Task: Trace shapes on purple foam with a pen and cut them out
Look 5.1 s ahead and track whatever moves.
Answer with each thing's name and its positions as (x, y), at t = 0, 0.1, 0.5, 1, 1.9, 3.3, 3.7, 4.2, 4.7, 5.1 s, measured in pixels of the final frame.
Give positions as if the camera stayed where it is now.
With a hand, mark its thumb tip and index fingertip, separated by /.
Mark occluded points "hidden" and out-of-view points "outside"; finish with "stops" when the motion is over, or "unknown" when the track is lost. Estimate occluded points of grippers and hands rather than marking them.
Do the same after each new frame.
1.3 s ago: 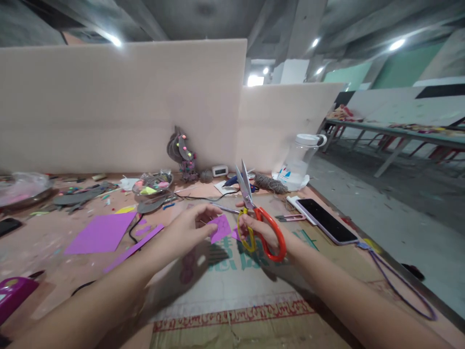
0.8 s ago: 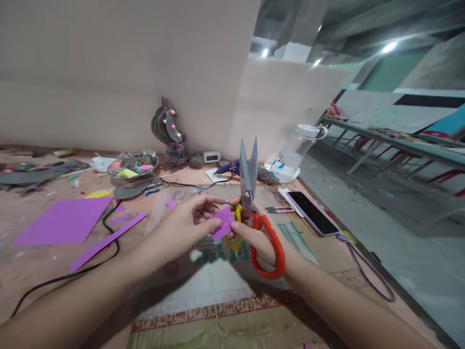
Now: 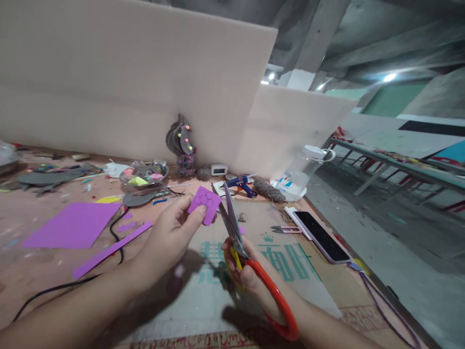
small purple foam piece with traced shape: (206, 205) (207, 205) (211, 213) (211, 210) (212, 213) (216, 221) (217, 222) (214, 223) (210, 224) (210, 224)
left hand: (207, 205)/(210, 216) (208, 207)/(210, 217) (212, 213)/(214, 223) (212, 212)/(214, 222) (214, 213)/(217, 227) (217, 218)/(215, 236) (217, 218)/(216, 236) (213, 218)/(206, 235) stops
right hand: (242, 270)/(223, 252) (239, 273)/(222, 253) (236, 271)/(223, 255) (241, 273)/(223, 258) (240, 270)/(226, 259) (246, 280)/(223, 257) (244, 278)/(224, 257) (242, 276)/(222, 257) (237, 281)/(223, 261) (236, 283)/(223, 261)

